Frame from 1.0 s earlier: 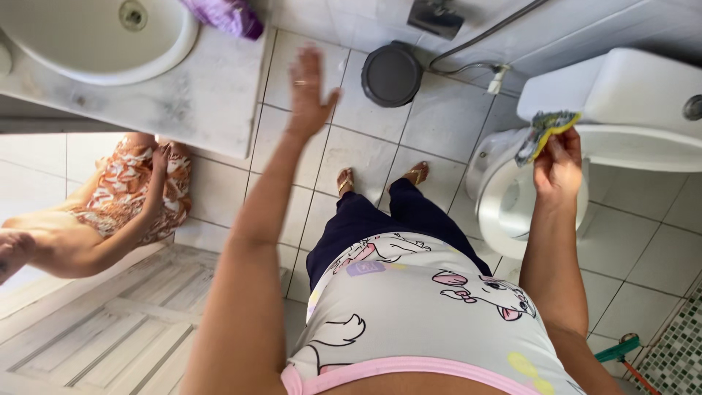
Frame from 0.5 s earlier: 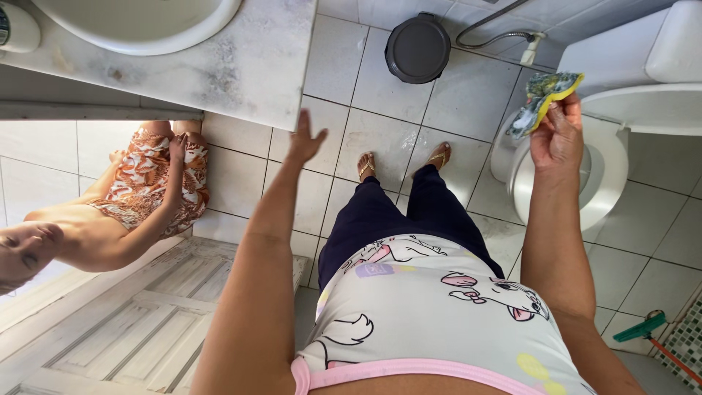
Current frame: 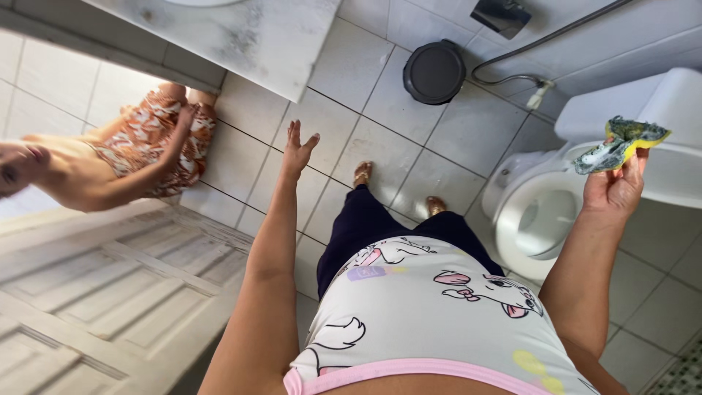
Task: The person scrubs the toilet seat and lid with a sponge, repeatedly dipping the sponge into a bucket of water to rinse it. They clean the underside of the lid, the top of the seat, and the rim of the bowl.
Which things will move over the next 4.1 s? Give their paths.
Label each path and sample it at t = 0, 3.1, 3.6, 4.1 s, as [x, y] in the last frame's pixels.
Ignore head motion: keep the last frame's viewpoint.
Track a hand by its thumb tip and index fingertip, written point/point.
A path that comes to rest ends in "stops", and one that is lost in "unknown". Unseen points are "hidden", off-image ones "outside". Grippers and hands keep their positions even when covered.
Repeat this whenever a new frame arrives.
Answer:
yellow and green sponge: [620, 145] outside outside [694, 149]
white toilet lid: [664, 176] [664, 176] [664, 176] [647, 163]
left hand: [318, 138]/[298, 121] outside [697, 207]/[682, 188] outside/[681, 151]
right hand: [632, 147]/[644, 128] outside outside outside

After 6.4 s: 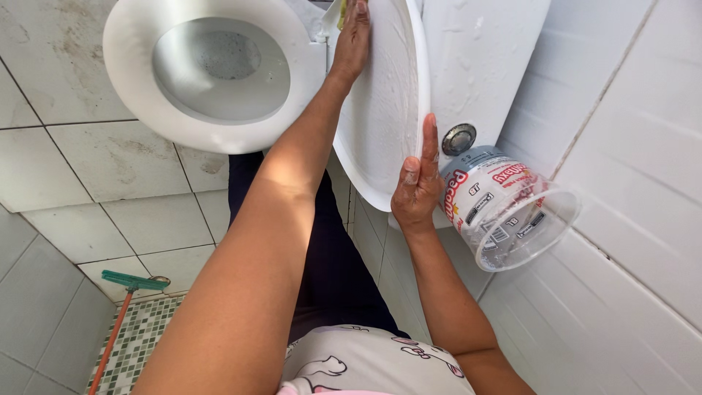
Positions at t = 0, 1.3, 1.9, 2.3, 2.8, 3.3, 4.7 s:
yellow and green sponge: [343, 13] [335, 52] [337, 16] [378, 100] [353, 49] [393, 32] [379, 14]
white toilet lid: [382, 99] [368, 94] [361, 94] [365, 94] [379, 106] [393, 112] [382, 117]
left hand: [362, 8]/outside [336, 73]/[329, 51] [339, 50]/[334, 21] [371, 125]/[374, 104] [366, 74]/[360, 47] [389, 53]/[393, 33] [376, 33]/outside

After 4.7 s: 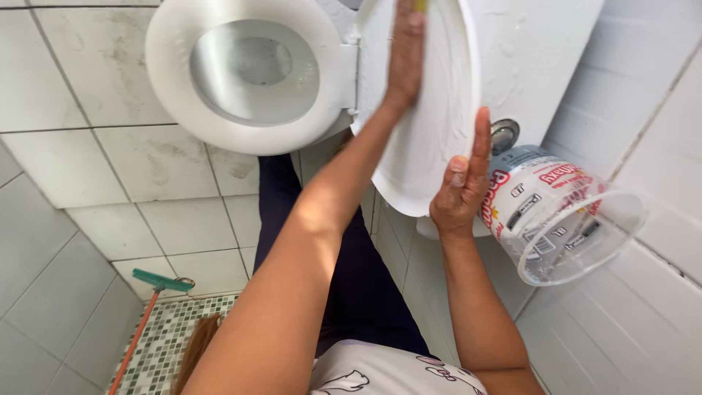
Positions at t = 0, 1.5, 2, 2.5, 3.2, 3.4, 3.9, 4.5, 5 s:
yellow and green sponge: [420, 7] [477, 71] [468, 135] [417, 223] [446, 220] [628, 289] [630, 263] [632, 240] [436, 164]
white toilet lid: [422, 101] [423, 86] [436, 113] [425, 146] [444, 152] stops
left hand: [416, 25]/outside [464, 93]/[466, 55] [456, 170]/[462, 132] [426, 238]/[411, 226] [438, 249]/[437, 221] [577, 297]/[616, 293] [504, 165]/[516, 150] [613, 233]/[640, 227] [441, 169]/[443, 125]
right hand: [463, 161]/[489, 118] [477, 152]/[497, 107] [494, 182]/[510, 117] [457, 184]/[490, 130] [582, 345]/[594, 319] [635, 337]/[648, 321] [581, 269]/[589, 261] [637, 320]/[662, 307] [545, 330]/[537, 310]

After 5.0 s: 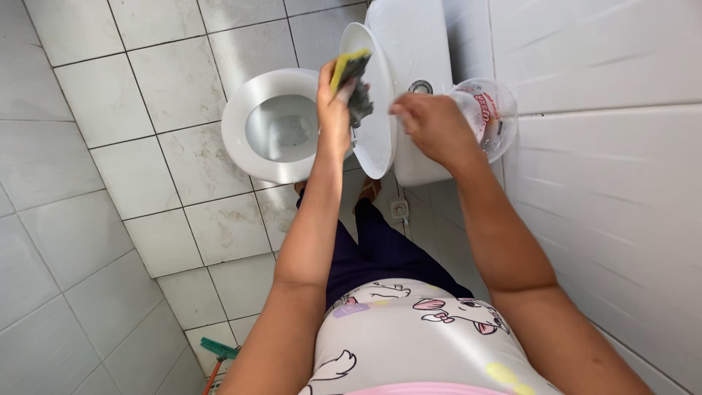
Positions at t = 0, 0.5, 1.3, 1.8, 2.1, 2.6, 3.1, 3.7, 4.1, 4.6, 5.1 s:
yellow and green sponge: [353, 82] [347, 126] [375, 106] [359, 74] [383, 72] [359, 48] [345, 84] [366, 38] [379, 72] [384, 96] [388, 167]
white toilet lid: [370, 104] [357, 94] [366, 92] [369, 91] [365, 89] [373, 91] [373, 92] [367, 83] [363, 83] [364, 88] [357, 95]
left hand: [354, 82]/[348, 61] [345, 118]/[344, 113] [378, 111]/[369, 94] [365, 79]/[356, 71] [383, 87]/[373, 66] [359, 51]/[355, 44] [350, 82]/[347, 84] [354, 34]/[366, 27] [356, 71]/[380, 68] [376, 114]/[384, 111] [378, 173]/[387, 177]
right hand: [394, 105]/[392, 101] [380, 99]/[380, 60] [384, 110]/[393, 86] [386, 111]/[393, 87] [387, 111]/[394, 88] [388, 113]/[396, 91] [392, 114]/[402, 93] [378, 107]/[387, 83] [384, 97]/[390, 73] [389, 91]/[389, 65] [372, 107]/[377, 82]

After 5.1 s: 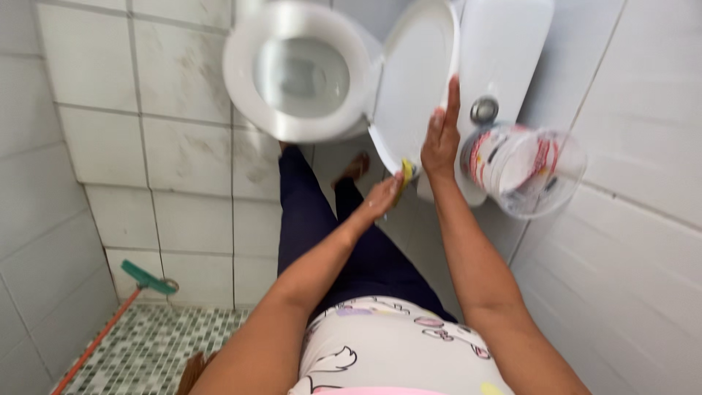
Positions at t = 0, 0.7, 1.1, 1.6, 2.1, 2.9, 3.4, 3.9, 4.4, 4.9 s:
yellow and green sponge: [408, 171] [370, 124] [374, 129] [400, 169] [422, 160] [522, 162] [591, 164] [605, 148] [419, 80] [462, 49]
white toilet lid: [417, 86] [417, 103] [419, 96] [417, 97] [428, 92] [428, 92] [428, 92] [428, 92] [425, 89] [419, 92]
left hand: [399, 175]/[401, 178] [377, 128]/[373, 124] [381, 135]/[378, 132] [396, 177]/[399, 171] [427, 179]/[427, 156] [498, 166]/[500, 161] [581, 181]/[576, 164] [605, 166]/[598, 140] [413, 82]/[421, 64] [457, 76]/[455, 42]
right hand: [438, 112]/[456, 86] [441, 132]/[457, 105] [440, 127]/[459, 103] [439, 128]/[458, 104] [458, 145]/[471, 116] [580, 212]/[587, 197] [559, 209]/[564, 196] [574, 189]/[593, 175] [458, 131]/[476, 104] [448, 124]/[468, 97]

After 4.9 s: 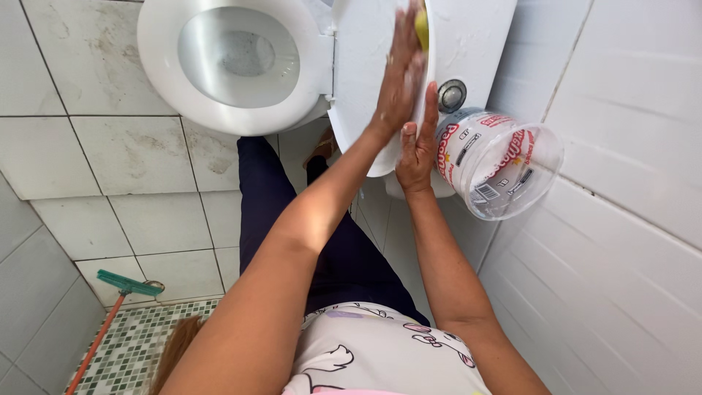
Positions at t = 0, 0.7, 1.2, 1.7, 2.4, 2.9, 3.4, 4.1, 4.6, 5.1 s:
yellow and green sponge: [421, 29] [416, 108] [388, 34] [383, 2] [364, 31] [393, 22] [424, 13] [369, 21] [340, 25] [338, 71]
white toilet lid: [378, 75] [382, 61] [382, 64] [385, 70] [386, 74] [390, 77] stops
left hand: [418, 64]/[412, 19] [404, 127]/[407, 87] [387, 57]/[378, 24] [386, 23]/outside [371, 43]/[360, 21] [393, 1]/[399, 2] [402, 1]/outside [385, 4]/outside [346, 31]/[343, 26] [335, 83]/[338, 78]

